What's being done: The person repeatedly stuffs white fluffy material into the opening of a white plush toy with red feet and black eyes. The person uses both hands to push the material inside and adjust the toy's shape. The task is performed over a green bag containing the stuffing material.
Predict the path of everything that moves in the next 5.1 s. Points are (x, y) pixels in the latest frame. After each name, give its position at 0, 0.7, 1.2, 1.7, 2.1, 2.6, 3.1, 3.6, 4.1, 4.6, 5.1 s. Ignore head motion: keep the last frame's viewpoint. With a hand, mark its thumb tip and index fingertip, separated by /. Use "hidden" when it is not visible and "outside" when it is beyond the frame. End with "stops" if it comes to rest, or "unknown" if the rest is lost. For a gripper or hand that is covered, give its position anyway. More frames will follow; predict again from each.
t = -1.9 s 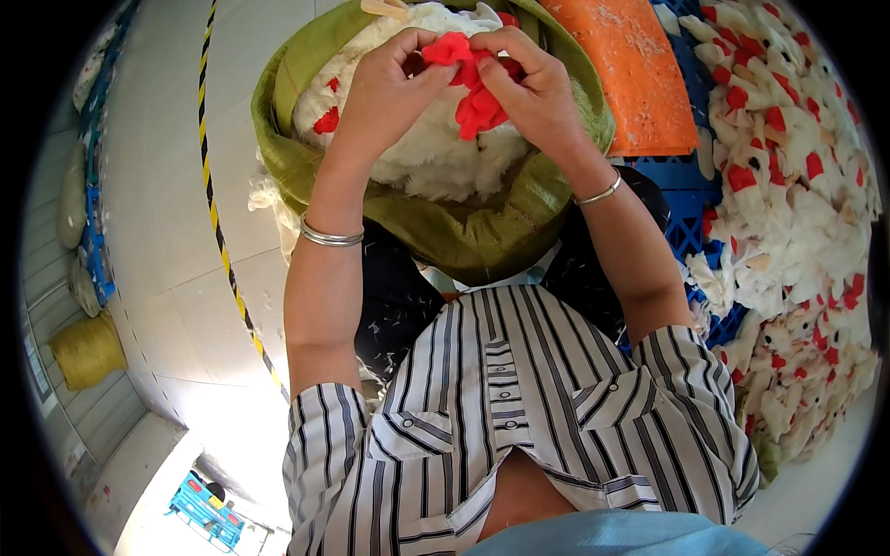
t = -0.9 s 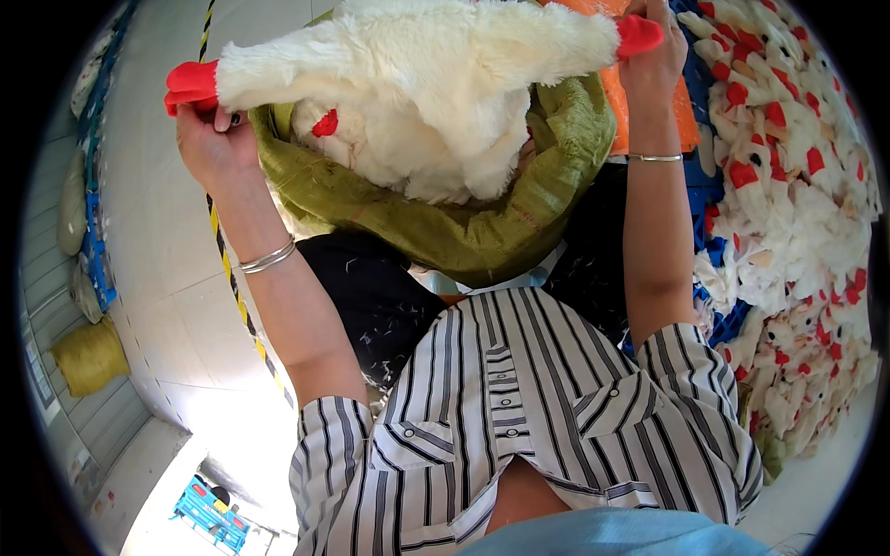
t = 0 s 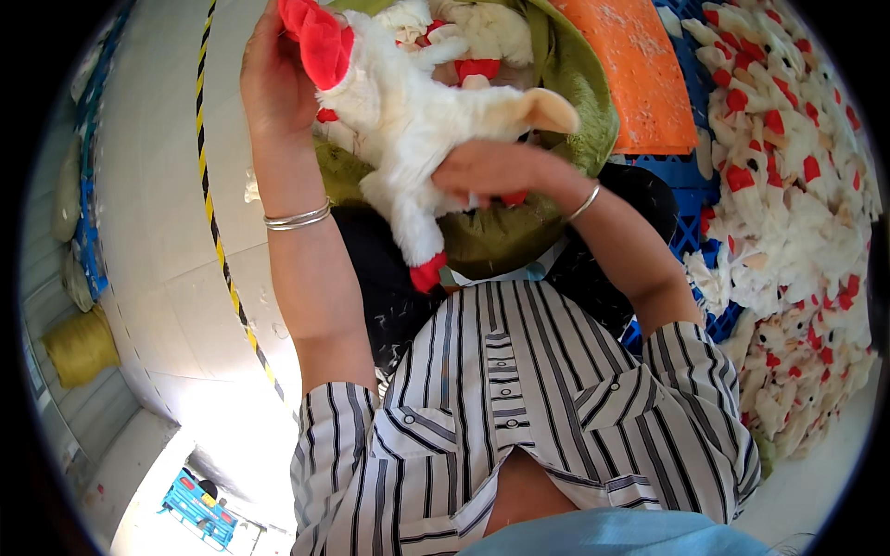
white plush toy with red feet: (414, 125) (789, 55) hidden hidden hidden hidden hidden hidden hidden hidden hidden
white plush toy with red feet: hidden (413, 112) (403, 114) (524, 69) (476, 79) (453, 138) (421, 137) (496, 120) (457, 90) (467, 133) (447, 116)
left hand: (264, 20)/(294, 19) outside outside/(385, 2) (492, 112)/(473, 72) (420, 82)/(411, 70) (439, 119)/(447, 100) (373, 70)/(375, 62) (489, 145)/(485, 102) (344, 62)/(361, 42) (471, 109)/(457, 79) (409, 31)/(419, 44)
right hand: (436, 185)/(459, 198) (788, 74)/(770, 41) (428, 145)/(441, 130) (583, 3)/outside (557, 32)/(549, 26) (451, 121)/(451, 101) (438, 147)/(437, 109) (571, 0)/(549, 30) outside/(591, 4) (509, 19)/(509, 25) (483, 41)/(489, 50)

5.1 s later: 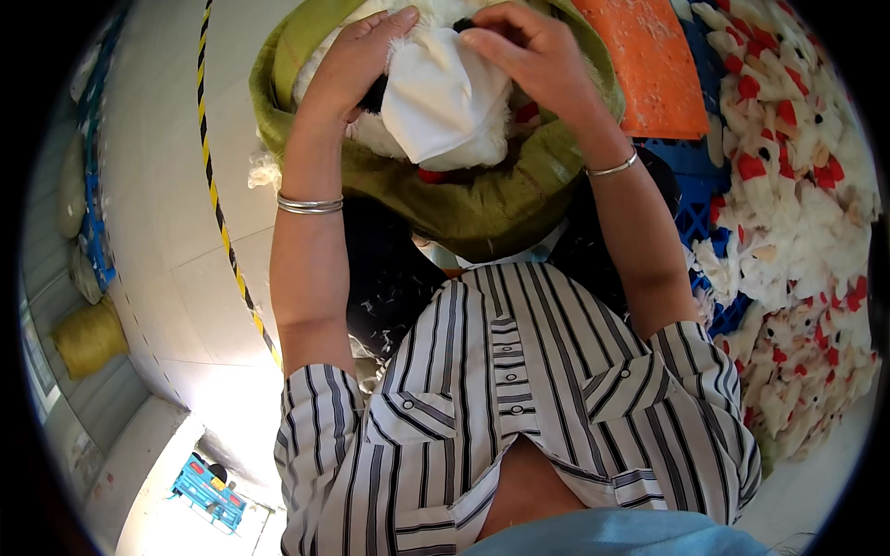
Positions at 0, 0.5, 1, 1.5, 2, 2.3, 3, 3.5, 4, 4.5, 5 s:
white plush toy with red feet: (442, 97) (434, 94) (440, 109) (439, 84) (448, 93) (449, 92) (438, 89) (500, 73) (482, 83) (483, 88) (494, 48)
left hand: (405, 13)/(417, 26) (415, 32)/(421, 32) (425, 19)/(431, 22) outside (444, 7)/outside (445, 2)/outside (397, 17)/(396, 13) (502, 84)/(481, 48) (467, 46)/(452, 38) (458, 57)/(450, 36) (320, 51)/(313, 45)
right hand: (479, 21)/(486, 30) outside/(525, 10) (450, 56)/(469, 67) (517, 9)/(522, 34) (479, 47)/(480, 40) (479, 48)/(472, 56) outside outside (520, 19)/(519, 11) (501, 37)/(507, 18) outside

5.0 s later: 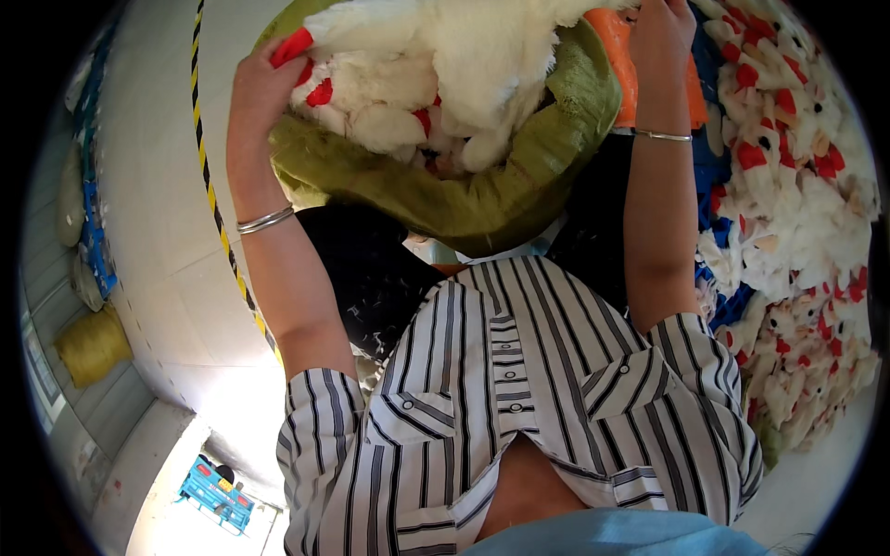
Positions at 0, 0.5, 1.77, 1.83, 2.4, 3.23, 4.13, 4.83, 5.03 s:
white plush toy with red feet: (480, 42) (428, 42) (424, 96) (419, 119) hidden hidden hidden hidden hidden
white plush toy with red feet: hidden hidden hidden hidden hidden (446, 57) (495, 42) (482, 34) (443, 61)
left hand: (304, 53)/(298, 48) (213, 42)/(235, 29) (412, 13)/(416, 17) (423, 27)/(420, 36) outside/(379, 5) outside/(376, 13) (444, 28)/(430, 65) (400, 22)/(388, 17) (444, 22)/(424, 26)
right hand: outside outside (419, 106)/(413, 74) (401, 152)/(406, 123) outside (521, 22)/(525, 4) outside (558, 62)/(544, 56) outside

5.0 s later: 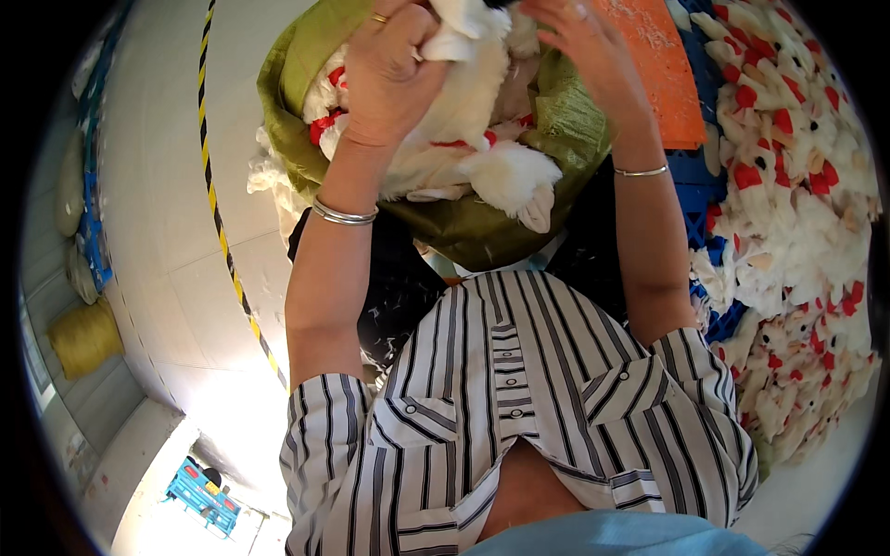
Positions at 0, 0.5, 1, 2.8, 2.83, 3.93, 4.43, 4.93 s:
white plush toy with red feet: (466, 76) (488, 103) (508, 95) (461, 122) (455, 113) (464, 90) (439, 81) (461, 88)
left hand: (469, 39)/(451, 41) (467, 29)/(459, 22) (454, 79)/(420, 81) (453, 28)/(456, 48) (449, 27)/(450, 48) (421, 9)/(434, 21) (402, 5)/(412, 10) (450, 22)/(452, 26)
right hand: (546, 13)/(521, 4) (524, 65)/(493, 29) (588, 17)/(584, 10) (470, 49)/(475, 41) (483, 42)/(489, 37) (521, 32)/(514, 48) (486, 49)/(467, 42) (471, 65)/(459, 71)

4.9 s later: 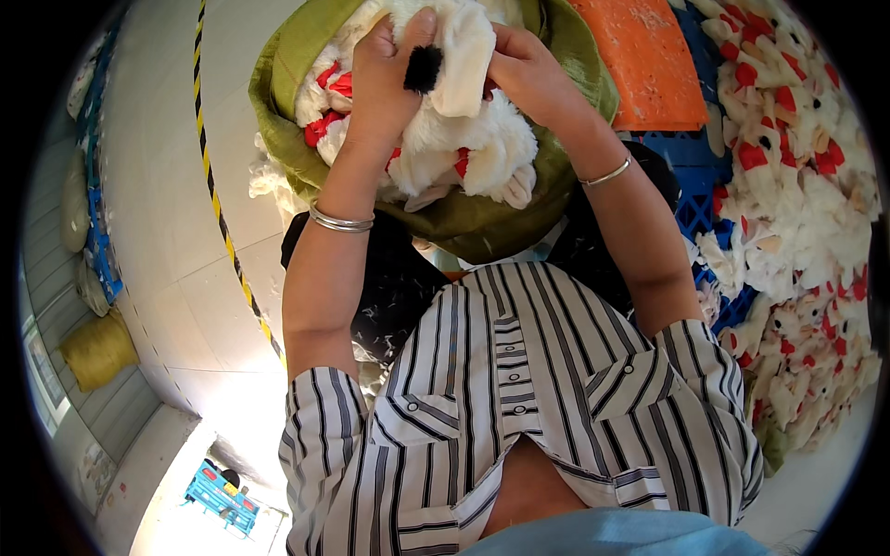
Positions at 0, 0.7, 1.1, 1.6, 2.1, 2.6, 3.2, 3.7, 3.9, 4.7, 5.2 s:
white plush toy with red feet: (448, 81) (478, 64) (454, 70) (486, 47) (460, 55) (478, 62) (429, 61) (444, 71) (483, 50) (463, 79) (471, 83)
left hand: (430, 16)/(436, 19) (457, 102)/(433, 88) (406, 57)/(404, 51) (439, 43)/(408, 18) (412, 60)/(399, 42) (418, 69)/(401, 38) (307, 30)/(311, 18) (251, 22)/(279, 27) (218, 50)/(235, 65) (439, 40)/(443, 30) (450, 48)/(450, 41)
right hand: (456, 57)/(445, 64) outside outside (514, 0)/outside (447, 95)/(483, 90) (532, 13)/outside (492, 58)/(483, 39) (527, 8)/(528, 10) outside (474, 29)/(469, 13) (482, 32)/(461, 24)

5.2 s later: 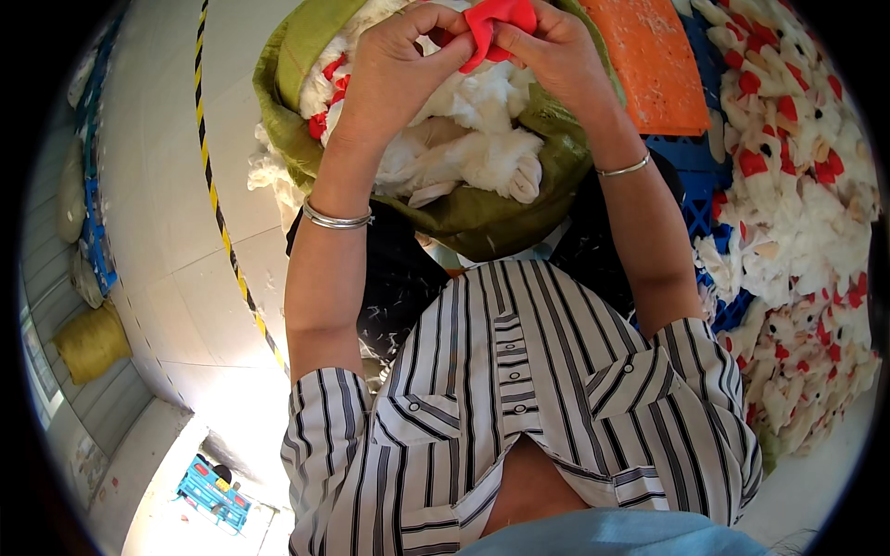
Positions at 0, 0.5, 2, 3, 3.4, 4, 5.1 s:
white plush toy with red feet: (480, 81) (474, 85) (475, 80) (481, 78) (472, 83) (519, 58) (472, 76)
left hand: (459, 45)/(460, 37) (459, 44)/(460, 35) (457, 48)/(449, 32) (441, 37)/(432, 30) (444, 23)/(449, 12) (441, 70)/(430, 48) (407, 33)/(409, 10)
right hand: (493, 30)/(472, 20) (488, 39)/(465, 34) (506, 20)/(485, 19) (512, 13)/(488, 8) (503, 28)/(505, 4) (688, 11)/(676, 10) (491, 39)/(492, 30)

